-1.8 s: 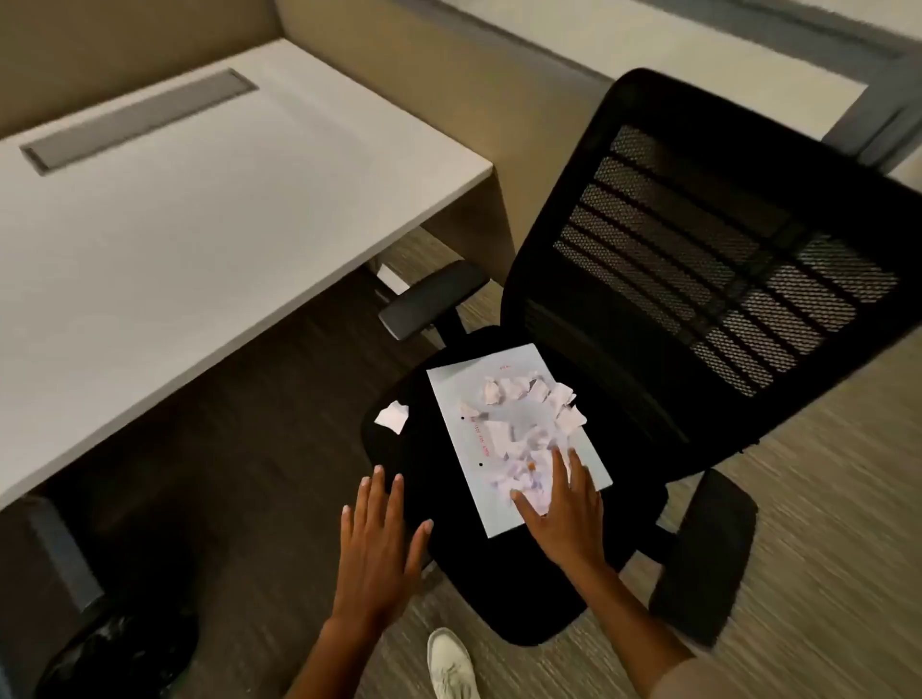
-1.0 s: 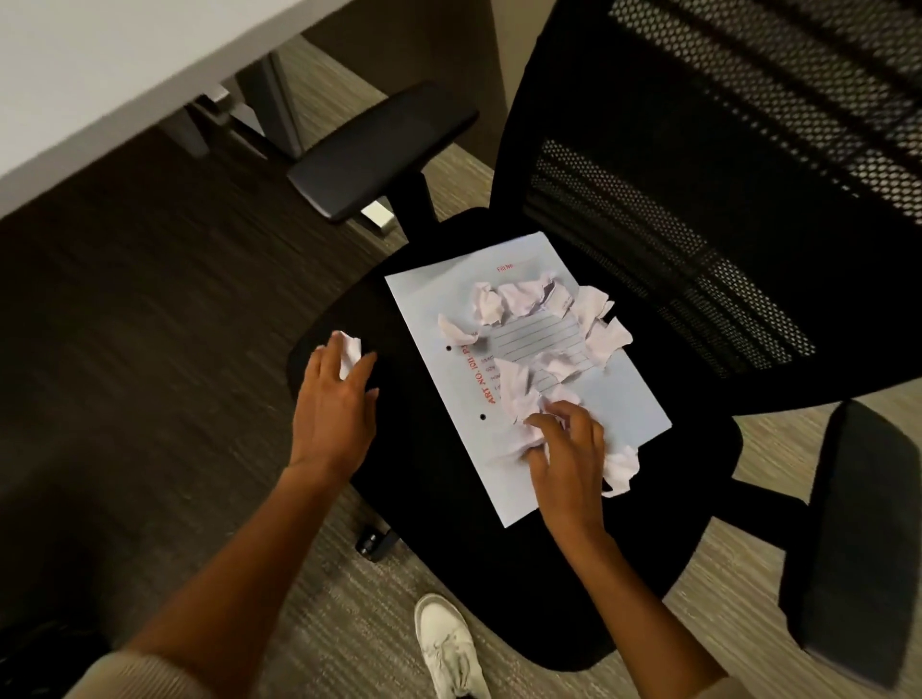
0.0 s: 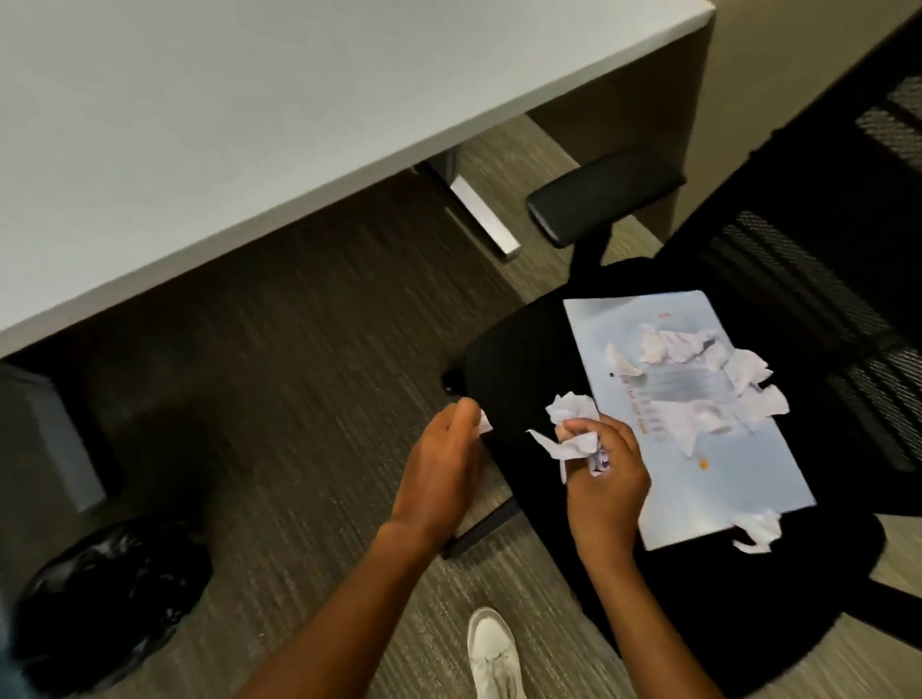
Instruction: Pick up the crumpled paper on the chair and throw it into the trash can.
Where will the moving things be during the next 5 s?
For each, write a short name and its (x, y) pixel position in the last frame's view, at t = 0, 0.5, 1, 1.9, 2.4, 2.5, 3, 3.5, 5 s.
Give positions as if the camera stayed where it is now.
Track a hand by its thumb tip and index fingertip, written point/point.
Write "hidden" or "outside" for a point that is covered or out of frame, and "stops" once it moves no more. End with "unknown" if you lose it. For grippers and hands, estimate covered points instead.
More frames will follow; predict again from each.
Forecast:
small white paper scrap: (483, 422) (72, 565) outside outside hidden hidden hidden hidden hidden
bunch of crumpled white paper: (573, 432) (157, 525) outside (21, 613) hidden hidden hidden hidden hidden
small crumpled white paper: (758, 530) (758, 530) (758, 530) (758, 530) (758, 530) (758, 530) (761, 537) (765, 543) (509, 413)
crumpled white paper scraps: (691, 419) (691, 419) (691, 419) (691, 419) (691, 419) (691, 419) (691, 419) (691, 419) (418, 399)
left hand: (484, 436)/(488, 444) (111, 553)/(114, 527) outside outside (177, 479)/(165, 450) (240, 450)/(229, 416) (557, 423)/(553, 385) (711, 461)/(716, 409) (405, 398)/(406, 405)
right hand: (562, 452)/(564, 429) (176, 546)/(138, 534) outside/(5, 632) (29, 611)/(24, 605) (227, 473)/(238, 444) (310, 456)/(323, 427) (691, 496)/(739, 476) (756, 538)/(758, 529) (495, 411)/(496, 401)

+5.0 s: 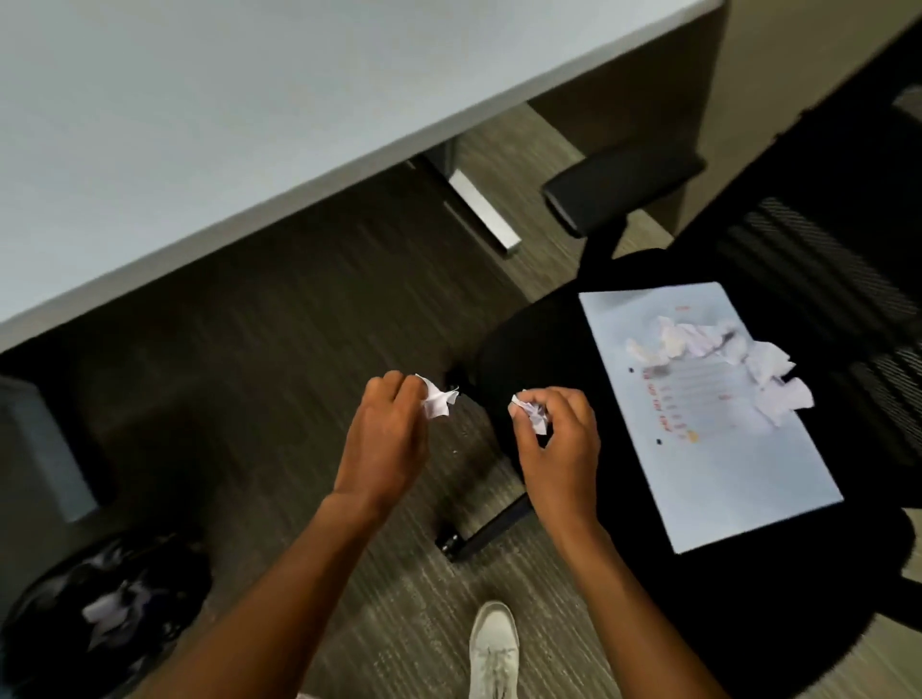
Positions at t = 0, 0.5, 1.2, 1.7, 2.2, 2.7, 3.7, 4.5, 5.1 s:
small crumpled white paper: (532, 412) (166, 507) outside hidden hidden hidden hidden hidden hidden
crumpled white paper scraps: (436, 399) (152, 507) outside hidden hidden hidden hidden hidden hidden
crumpled white paper wad: (671, 339) (671, 339) (671, 339) (671, 339) (671, 339) (671, 339) (661, 341) (630, 350) (430, 394)
crumpled white paper pieces: (775, 380) (775, 380) (775, 380) (775, 380) (775, 380) (775, 380) (758, 362) (755, 424) (498, 398)
left hand: (422, 399)/(423, 405) (119, 529)/(120, 526) outside outside (13, 645)/(0, 632) (324, 433)/(309, 407) (671, 391)/(687, 333) (647, 381)/(678, 361) (424, 402)/(434, 394)
right hand: (519, 410)/(519, 400) (206, 491)/(201, 478) outside (37, 639)/(31, 598) (223, 531)/(220, 504) (512, 428)/(520, 405) (734, 369)/(775, 344) (747, 417)/(754, 412) (488, 375)/(500, 376)

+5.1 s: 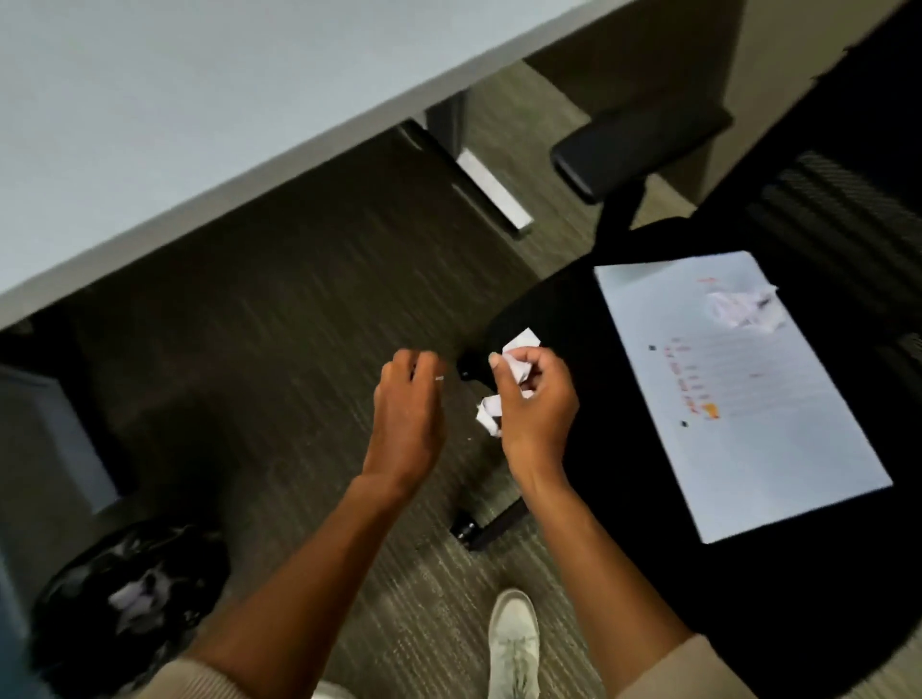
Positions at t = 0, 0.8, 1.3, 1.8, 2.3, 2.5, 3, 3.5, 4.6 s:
crumpled white paper pieces: (509, 380) outside outside hidden hidden hidden hidden hidden hidden
left hand: (430, 386)/(439, 378) outside outside outside (107, 536)/(118, 551) (244, 484)/(252, 473) (543, 403)/(553, 413) (680, 381)/(671, 358) (718, 424)/(712, 391)
right hand: (497, 356)/(509, 357) (53, 602)/(71, 582) outside (86, 593)/(92, 589) (237, 476)/(231, 472) (404, 424)/(405, 411) (766, 362)/(794, 335) (724, 317)/(740, 287) (738, 310)/(747, 310)

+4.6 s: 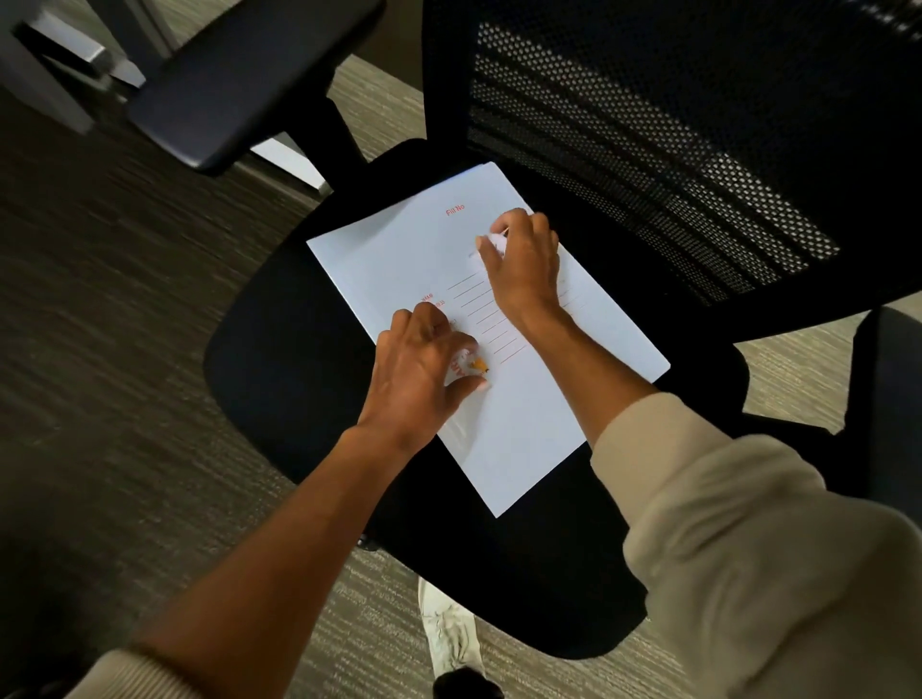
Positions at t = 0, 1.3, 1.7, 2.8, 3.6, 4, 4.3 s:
crumpled white paper clump: (497, 242) (456, 412) (83, 579) outside hidden hidden hidden
tiny orange scrap: (478, 366) hidden hidden outside hidden hidden hidden
left hand: (482, 381)/(471, 344) (323, 401)/(319, 407) (35, 583)/(25, 603) outside outside outside (155, 532)/(168, 514)
right hand: (484, 236)/(496, 232) (457, 381)/(463, 363) (62, 548)/(66, 535) outside outside (71, 548)/(59, 534) (385, 342)/(382, 318)

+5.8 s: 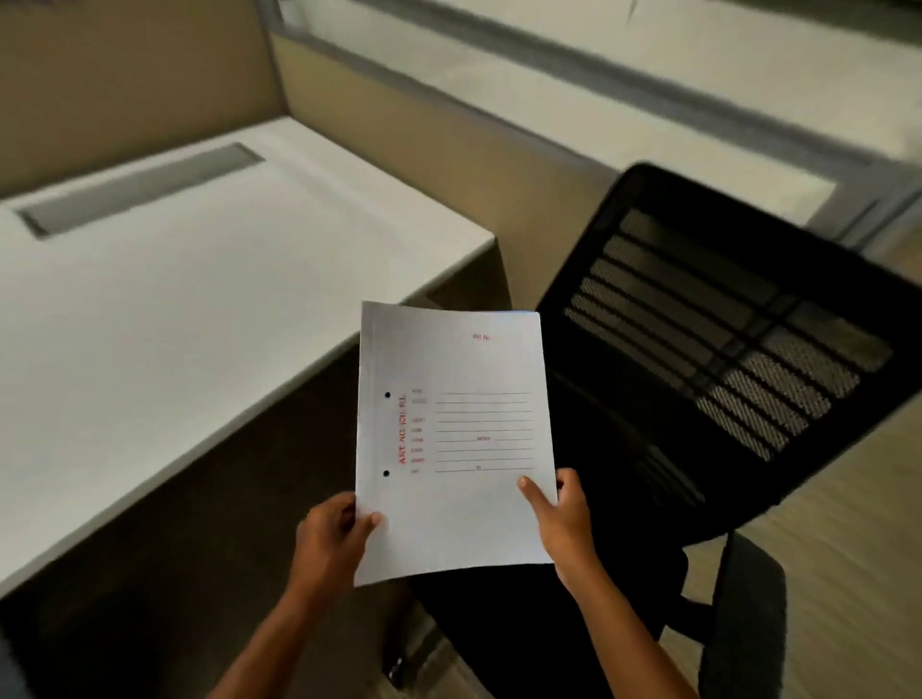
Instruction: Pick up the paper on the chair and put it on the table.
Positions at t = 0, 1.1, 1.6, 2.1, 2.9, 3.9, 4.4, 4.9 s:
white paper file with red print: (454, 440) hidden hidden outside outside outside stops

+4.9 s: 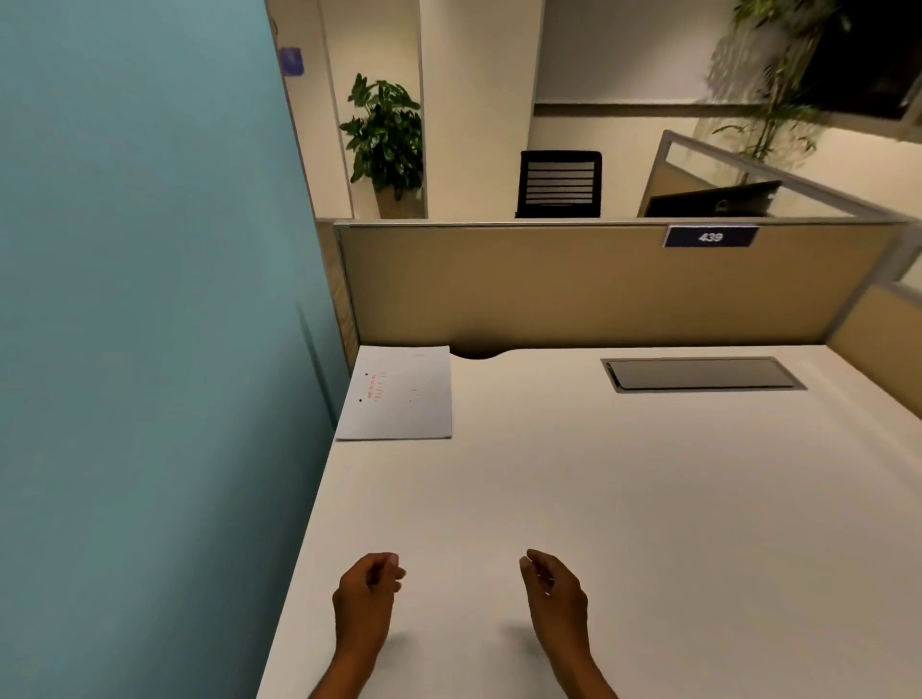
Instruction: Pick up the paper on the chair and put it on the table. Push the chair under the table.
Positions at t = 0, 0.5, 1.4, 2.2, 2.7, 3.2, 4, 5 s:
left hand: (393, 564)/(400, 567) outside unknown
right hand: (524, 566)/(525, 560) outside unknown

